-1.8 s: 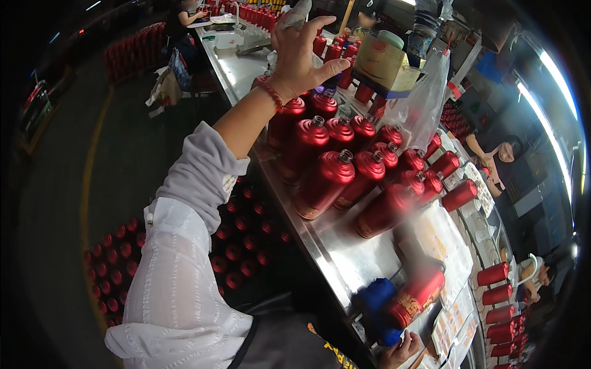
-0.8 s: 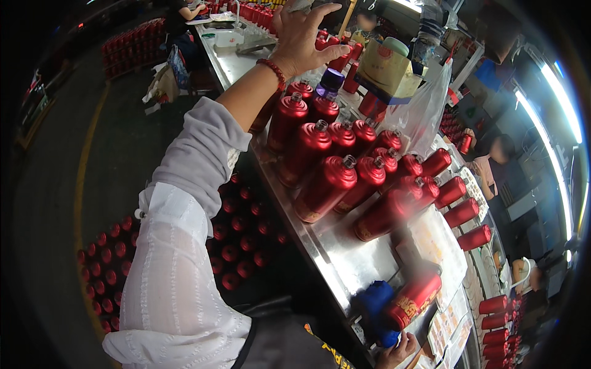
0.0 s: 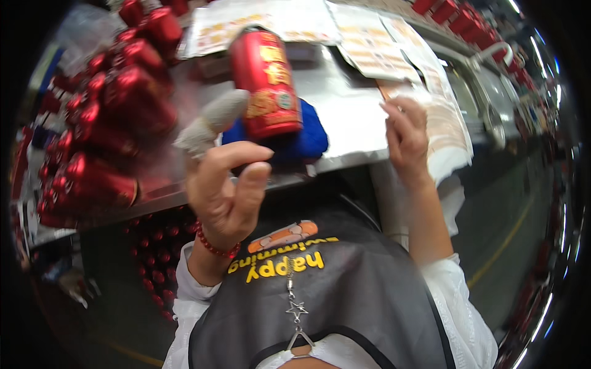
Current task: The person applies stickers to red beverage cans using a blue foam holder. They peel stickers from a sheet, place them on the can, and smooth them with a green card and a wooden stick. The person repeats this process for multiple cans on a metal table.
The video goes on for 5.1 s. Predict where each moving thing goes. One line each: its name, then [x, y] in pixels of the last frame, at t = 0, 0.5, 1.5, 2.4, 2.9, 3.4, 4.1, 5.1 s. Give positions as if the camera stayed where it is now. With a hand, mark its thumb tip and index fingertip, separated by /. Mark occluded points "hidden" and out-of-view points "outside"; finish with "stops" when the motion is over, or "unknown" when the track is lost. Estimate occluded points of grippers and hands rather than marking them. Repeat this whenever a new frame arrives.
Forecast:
thin gold strip sticker: hidden [443, 161] [436, 164] [431, 164] hidden hidden hidden [427, 166]
left hand: [268, 167]/[261, 149] [419, 187]/[432, 162] [415, 187]/[426, 164] [410, 181]/[423, 160] [412, 177]/[428, 155] unknown
right hand: [391, 123]/[384, 107] [449, 171]/[446, 157] [438, 169]/[440, 166] [433, 174]/[436, 168] [435, 172]/[437, 169] [429, 159]/[431, 153] [428, 155]/[430, 146] [434, 169]/[437, 167]

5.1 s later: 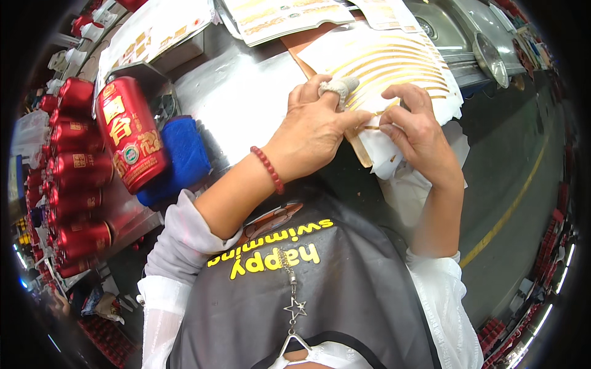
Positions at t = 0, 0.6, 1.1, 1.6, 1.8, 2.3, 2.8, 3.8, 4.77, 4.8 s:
red bottle with gold lettering: [131, 133] [131, 133] [131, 133] [131, 133] [131, 133] [133, 131] [131, 130] [110, 134] [122, 139] [122, 139]
thin gold strip sticker: [375, 125] [376, 133] [377, 138] [432, 96] [444, 35] [406, 30] [313, 38] [156, 159] [158, 172] [157, 173]
left hand: [338, 126]/[366, 116] [338, 125]/[371, 118] [337, 126]/[368, 116] [323, 130]/[361, 103] [292, 150]/[330, 122] [164, 181]/[112, 165] [169, 171]/[125, 147] [160, 178]/[149, 165] [145, 187]/[143, 187] [144, 187]/[143, 187]
right hand: [386, 127]/[390, 124] [388, 139]/[392, 136] [386, 146]/[392, 142] [442, 79]/[443, 82] [446, 7]/[443, 9] [442, 13]/[445, 16] [312, 18]/[316, 20] [162, 145]/[152, 145] [172, 162]/[178, 154] [168, 164]/[177, 153]

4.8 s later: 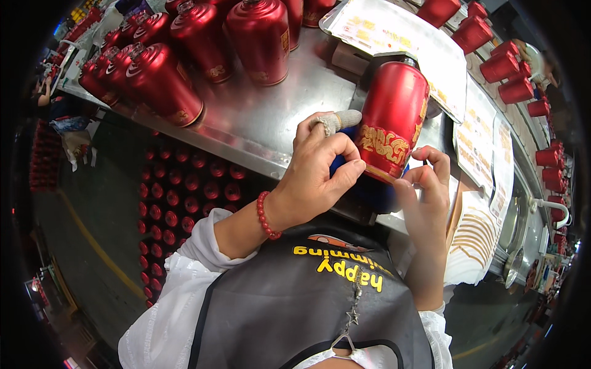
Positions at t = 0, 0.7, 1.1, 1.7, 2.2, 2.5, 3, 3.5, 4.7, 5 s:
thin gold strip sticker: [380, 174] [376, 174] [375, 173] [376, 175] [378, 176] [377, 175] [379, 176] [394, 185] stops
left hand: [359, 168]/[352, 162] [357, 167]/[348, 163] [355, 168]/[346, 164] [356, 165]/[346, 162] [358, 168]/[349, 164] [355, 162]/[346, 160] [340, 185]/[354, 165] [357, 191]/[378, 191] [372, 177]/[388, 176] [357, 193]/[374, 195]
right hand: [392, 181]/[404, 184] [391, 180]/[405, 189] [387, 179]/[402, 188] [389, 181]/[402, 186] [392, 181]/[404, 187] [391, 182]/[403, 187] [390, 183]/[404, 187] [407, 180]/[403, 185] [401, 199]/[412, 199] [405, 197]/[413, 198]

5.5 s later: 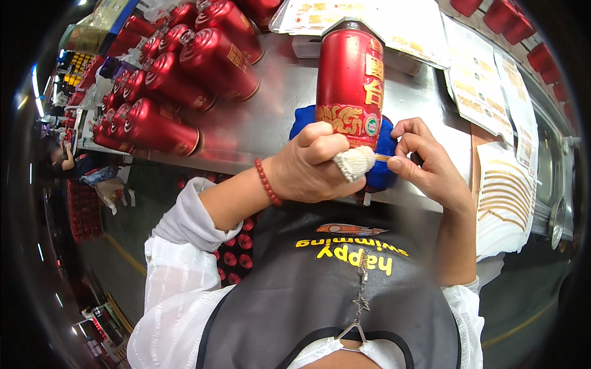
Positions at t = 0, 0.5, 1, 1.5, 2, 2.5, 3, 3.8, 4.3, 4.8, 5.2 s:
thin gold strip sticker: [380, 158] [378, 158] [367, 157] [367, 155] [367, 156] [369, 156] [367, 156] [368, 154] [358, 154] stops
left hand: [342, 169]/[355, 177] [338, 169]/[351, 176] [327, 166]/[341, 174] [329, 170]/[340, 174] [333, 171]/[343, 176] [336, 169]/[344, 178] [333, 172]/[343, 175] [353, 153]/[372, 138] [349, 146]/[325, 88] [350, 148]/[320, 80] [359, 152]/[325, 77]
right hand: [388, 164]/[404, 165] [390, 167]/[407, 165] [387, 165]/[404, 165] [387, 162]/[403, 162] [384, 161]/[399, 162] [384, 163]/[399, 162] [380, 161]/[395, 161] [385, 160]/[392, 156] [381, 181]/[371, 154] [379, 184]/[370, 152] [378, 185]/[368, 152]

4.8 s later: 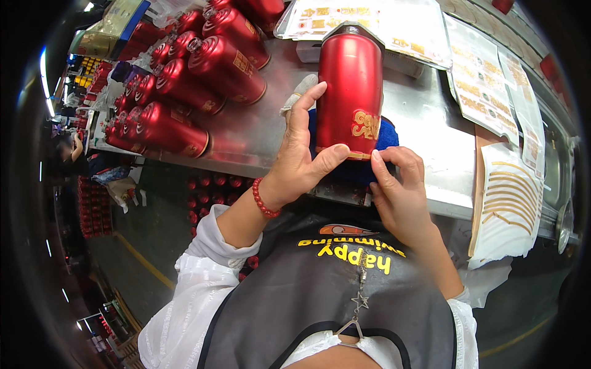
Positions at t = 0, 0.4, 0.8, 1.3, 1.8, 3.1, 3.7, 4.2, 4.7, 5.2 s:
red bottle with gold lettering: [350, 94] [351, 94] [350, 95] [349, 93] [349, 94] [346, 94] [354, 94] [345, 100] [334, 107] [332, 110]
thin gold strip sticker: [358, 156] [360, 156] [358, 157] [354, 154] hidden [337, 153] [331, 153] [335, 170] [327, 180] [325, 183]
left hand: [349, 149]/[321, 85] [359, 153]/[325, 81] [351, 149]/[315, 81] [345, 152]/[307, 98] [335, 176]/[358, 165] [342, 159]/[325, 106] [347, 154]/[319, 95] [330, 169]/[297, 108] [321, 176]/[285, 116] [319, 178]/[280, 118]
right hand: [380, 185]/[370, 153] [380, 186]/[367, 154] [381, 187]/[367, 153] [380, 184]/[368, 153] [377, 184]/[368, 154] [376, 152]/[379, 138] [369, 157]/[370, 140] [532, 113]/[526, 97] [534, 113]/[529, 101] [537, 130]/[533, 120]

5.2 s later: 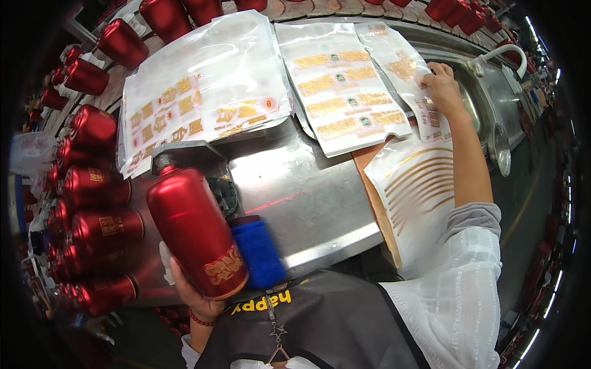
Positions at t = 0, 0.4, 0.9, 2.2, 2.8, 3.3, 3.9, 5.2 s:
red bottle with gold lettering: [197, 232] [195, 232] [194, 230] [216, 262] [216, 262] [216, 262] [216, 262] [201, 221]
thin gold strip sticker: [229, 293] [227, 291] [226, 288] hidden hidden hidden hidden [233, 272]
square gold character sticker: [412, 71] [427, 77] [451, 80] [480, 121] [347, 82] [277, 125] [241, 144] [223, 242]
small gold sticker: [400, 67] [400, 67] [430, 82] [438, 120] hidden hidden [432, 78] hidden
left hand: [223, 293]/[164, 259] [220, 294]/[160, 257] [218, 294]/[158, 254] [421, 89]/[414, 64] [372, 96]/[359, 78] [281, 143]/[277, 131] [248, 172]/[243, 164] [241, 266]/[171, 230]
right hand: [431, 84]/[423, 76] [427, 76]/[430, 81] [447, 70]/[447, 78] [473, 93]/[463, 86] [389, 55]/[393, 53] [398, 49]/[405, 53] [436, 73]/[439, 75] [250, 202]/[263, 196]

